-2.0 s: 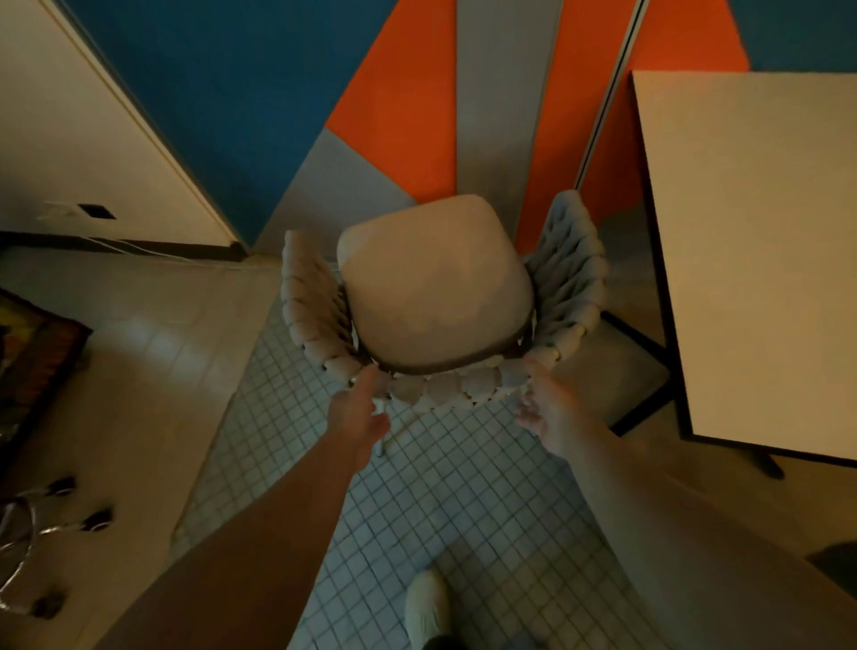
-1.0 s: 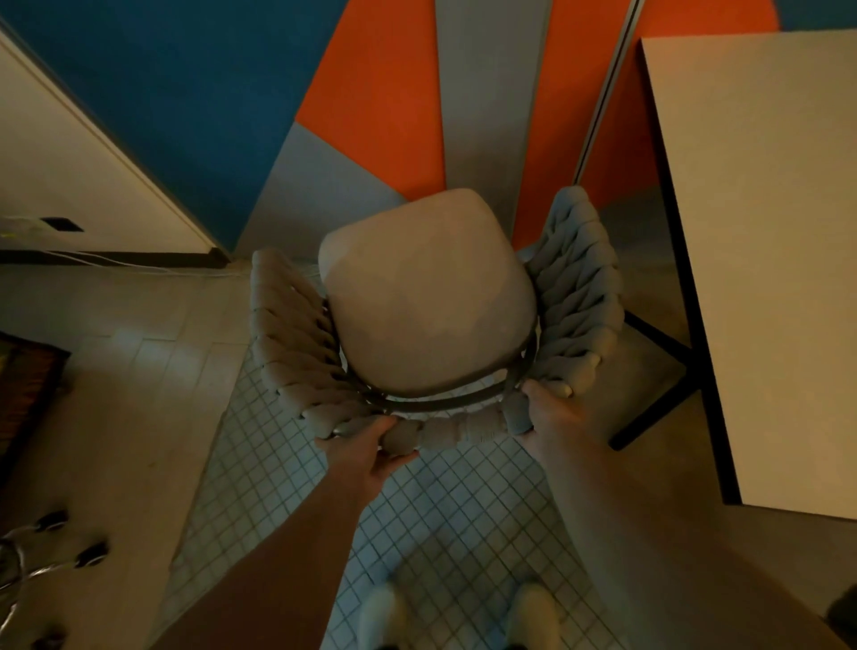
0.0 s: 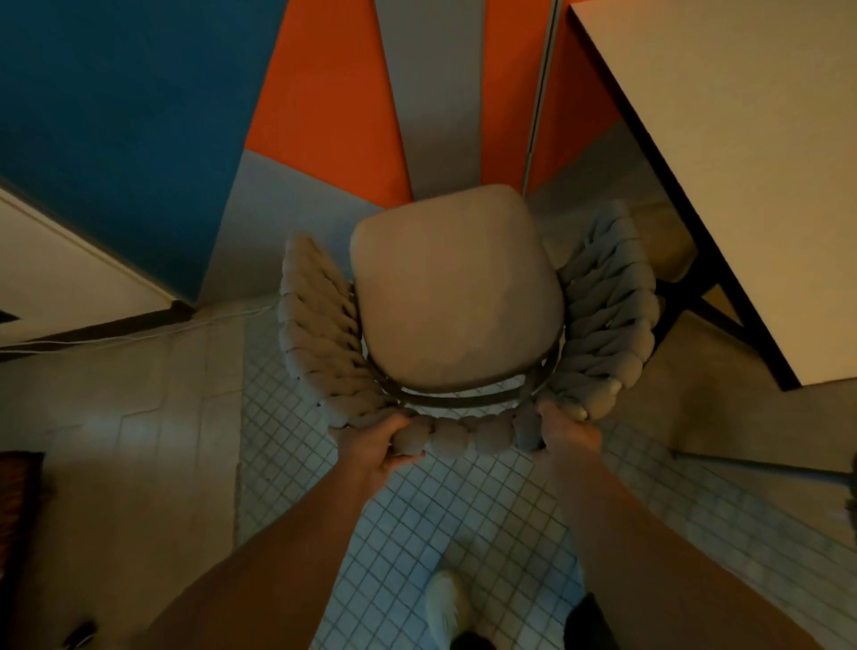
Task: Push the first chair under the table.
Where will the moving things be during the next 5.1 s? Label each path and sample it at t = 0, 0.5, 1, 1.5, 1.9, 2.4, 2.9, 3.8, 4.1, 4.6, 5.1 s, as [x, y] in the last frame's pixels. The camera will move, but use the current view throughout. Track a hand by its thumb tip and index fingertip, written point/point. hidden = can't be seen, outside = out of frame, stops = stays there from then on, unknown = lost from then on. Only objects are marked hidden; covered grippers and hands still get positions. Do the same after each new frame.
grey woven chair with seat cushion: [462, 315] [460, 309] [465, 309] [457, 305] [450, 305] [445, 303] [447, 304] [449, 305] [449, 306] [423, 286] [433, 293]
left hand: [412, 422]/[407, 414] [394, 402]/[377, 402] [388, 400]/[350, 397] [387, 398]/[376, 390] [357, 369]/[346, 353] [345, 347]/[339, 337] [319, 334]/[316, 330] [336, 331]/[340, 325] [334, 318]/[342, 311] [327, 291]/[334, 284] [333, 309]/[329, 293]
right hand: [536, 405]/[553, 409] [563, 410]/[567, 438] [511, 474]/[509, 430] [496, 452]/[485, 414] [442, 451]/[453, 419] [413, 447]/[423, 420] [436, 428]/[429, 458] [431, 414]/[443, 430] [414, 411]/[426, 431] [370, 404]/[370, 423] [362, 437]/[394, 403]

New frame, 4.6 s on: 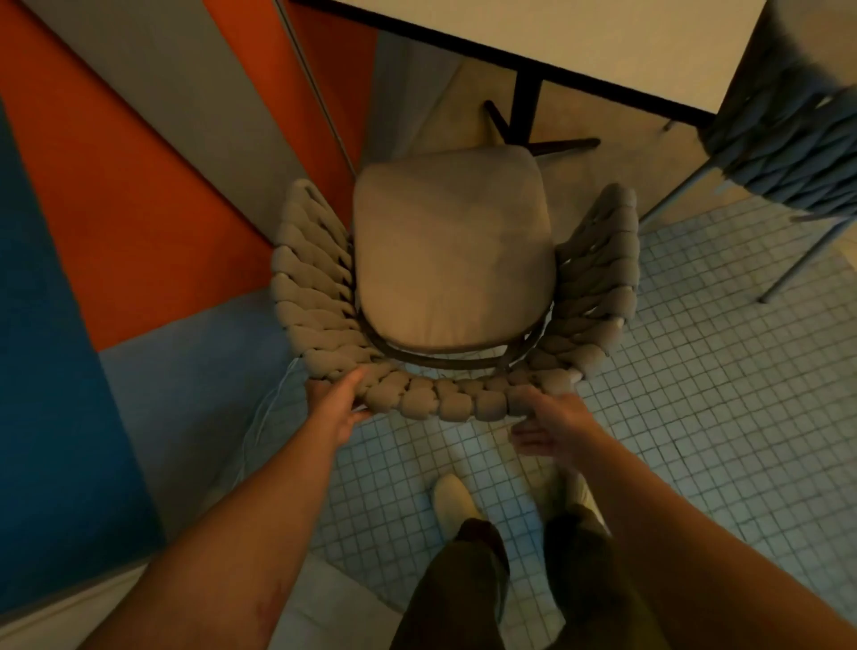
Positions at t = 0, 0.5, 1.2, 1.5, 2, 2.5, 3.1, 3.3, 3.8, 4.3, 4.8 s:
grey woven chair with seat cushion: [454, 279] [460, 277] [447, 277] [433, 279] [424, 273] [415, 271] [391, 265] [384, 265] [383, 265] [385, 263] [394, 252]
left hand: [367, 367]/[357, 360] [389, 374]/[359, 371] [364, 375]/[350, 356] [340, 367]/[320, 341] [320, 346]/[306, 327] [311, 340]/[288, 325] [282, 324]/[286, 308] [279, 322]/[283, 310] [280, 338]/[289, 306] [273, 349]/[297, 326] [289, 337]/[307, 313]
right hand: [517, 392]/[523, 407] [533, 420]/[514, 379] [501, 417]/[481, 389] [459, 430]/[442, 396] [434, 424]/[421, 393] [436, 399]/[430, 425] [395, 378]/[402, 387] [386, 380]/[391, 395] [362, 383]/[380, 386] [333, 391]/[370, 385] [362, 330]/[390, 352]

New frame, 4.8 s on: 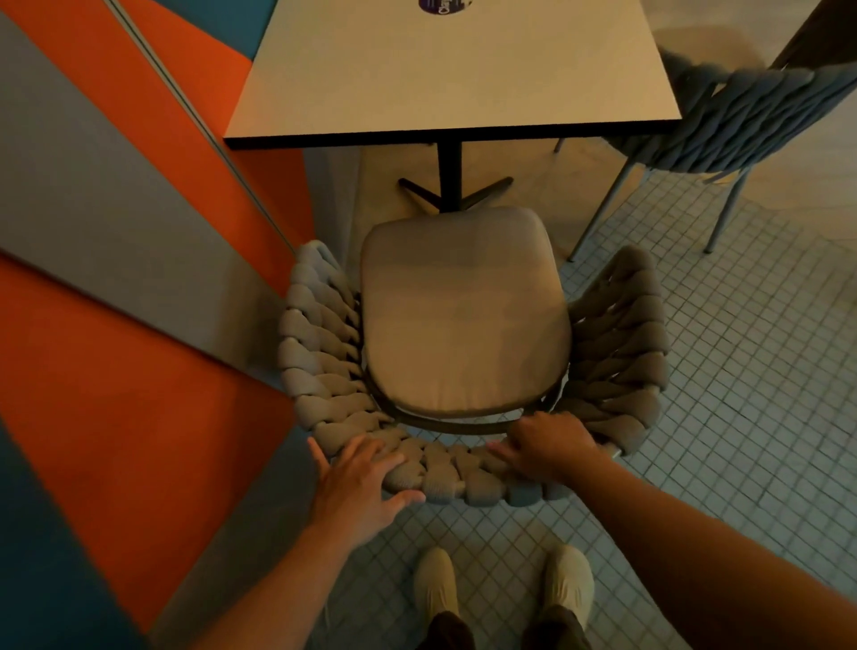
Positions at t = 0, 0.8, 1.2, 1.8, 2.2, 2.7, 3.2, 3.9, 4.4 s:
grey woven chair with seat cushion: [469, 344] [470, 350] [470, 359] [468, 358] [470, 362] [464, 357] [462, 366] stops
left hand: [425, 490]/[405, 451] [424, 492]/[406, 448] [424, 491]/[405, 455] [410, 462]/[398, 451] [383, 454]/[338, 453] [380, 453]/[329, 430] [379, 467]/[329, 447] [373, 465]/[327, 441] [375, 469]/[320, 444]
right hand: [485, 441]/[517, 450] [486, 402]/[480, 400] [485, 429]/[474, 417] [480, 444]/[498, 461] [572, 456]/[584, 501] [554, 449]/[576, 443] [558, 458]/[567, 450] [560, 452]/[566, 451] [562, 458]/[570, 458]

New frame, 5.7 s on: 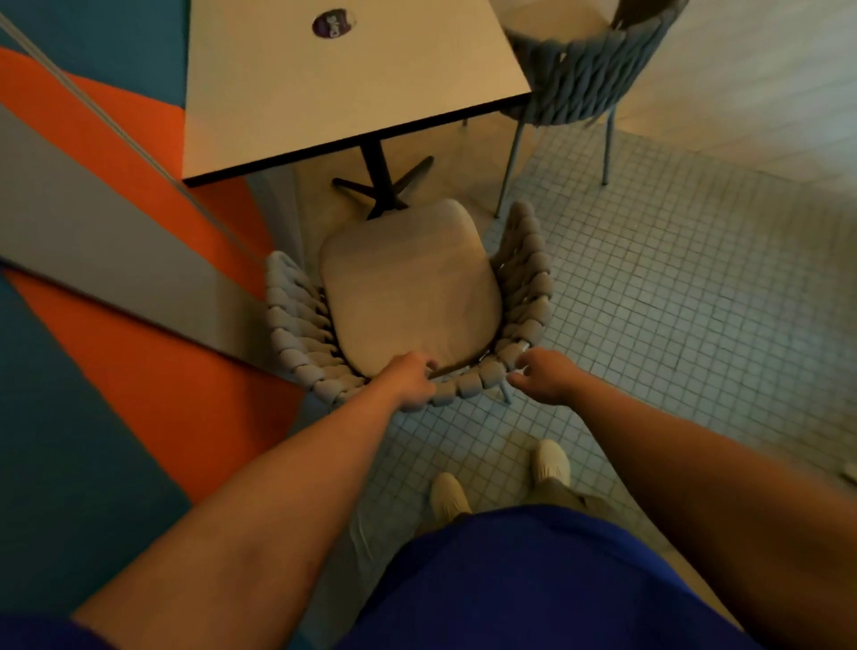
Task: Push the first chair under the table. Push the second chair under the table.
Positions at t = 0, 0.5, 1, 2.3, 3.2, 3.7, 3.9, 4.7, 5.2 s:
grey woven chair with seat cushion: [576, 47] [576, 47] [576, 47] [576, 47] [573, 27] [576, 30] [579, 31] [589, 16] outside
left hand: [429, 382]/[435, 364] [538, 352]/[541, 344] [689, 280]/[681, 275] [614, 8]/[599, 33] [557, 43]/[548, 59] [581, 47]/[570, 62] [595, 47]/[581, 62] [619, 34]/[598, 60] [654, 24]/[626, 35]
right hand: [508, 373]/[518, 368] [620, 351]/[625, 347] [769, 275]/[764, 275] outside/[686, 11] [633, 37]/[640, 54] [644, 35]/[649, 48] [652, 31]/[655, 39] outside/[670, 5] outside

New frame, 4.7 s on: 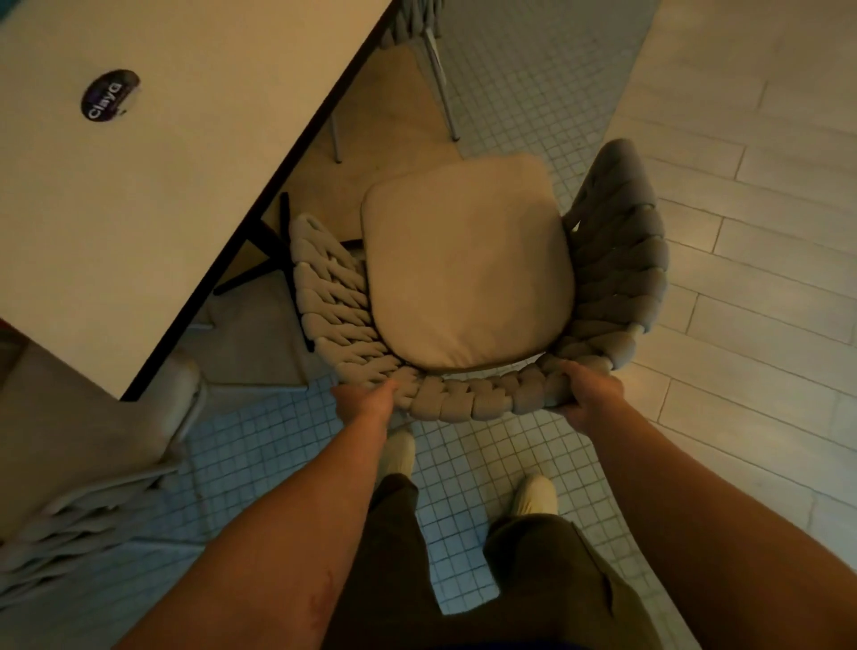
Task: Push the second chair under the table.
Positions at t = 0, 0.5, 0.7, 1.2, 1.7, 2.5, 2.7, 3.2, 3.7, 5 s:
grey woven chair with seat cushion: [474, 285] [473, 286] [472, 290] [477, 288] [478, 300] [499, 303] [490, 309] [494, 304] [499, 296] [510, 275]
left hand: [400, 377]/[363, 381] [424, 420]/[410, 385] [427, 424]/[410, 385] [429, 415]/[414, 377] [482, 442]/[446, 411] [477, 449]/[472, 448] [473, 440]/[483, 462] [479, 410]/[447, 419] [501, 413]/[472, 420] [610, 376]/[541, 377]
right hand: [555, 364]/[577, 370] [548, 372]/[554, 378] [502, 411]/[518, 392] [497, 419]/[523, 392] [546, 423]/[547, 383] [606, 386]/[607, 380] [613, 360]/[631, 379] [588, 363]/[599, 359] [601, 335]/[610, 327] [628, 317]/[610, 295]

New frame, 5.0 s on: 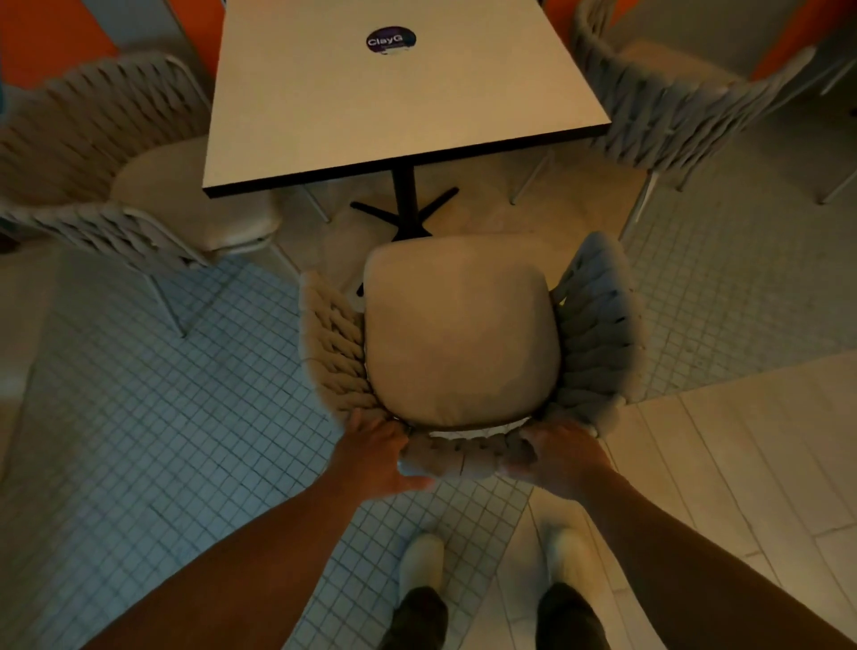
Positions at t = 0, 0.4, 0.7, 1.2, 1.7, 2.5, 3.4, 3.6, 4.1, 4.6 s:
grey woven chair with seat cushion: [465, 354] [473, 355] [475, 355] [477, 352] [477, 351] [480, 366] [491, 364] stops
left hand: [437, 484]/[412, 441] [452, 478]/[433, 432] [470, 478]/[437, 443] [472, 477]/[446, 437] [438, 448]/[388, 457] [460, 470]/[441, 467] [481, 470]/[469, 474] [494, 511]/[474, 498] [552, 579]/[524, 531] [656, 482]/[625, 477]
right hand: [498, 467]/[520, 448] [523, 471]/[548, 445] [538, 461]/[556, 430] [543, 460]/[557, 430] [582, 416]/[618, 421] [575, 437]/[613, 427] [607, 443]/[621, 457] [603, 471]/[633, 493] [658, 545]/[657, 505] [767, 473]/[750, 443]

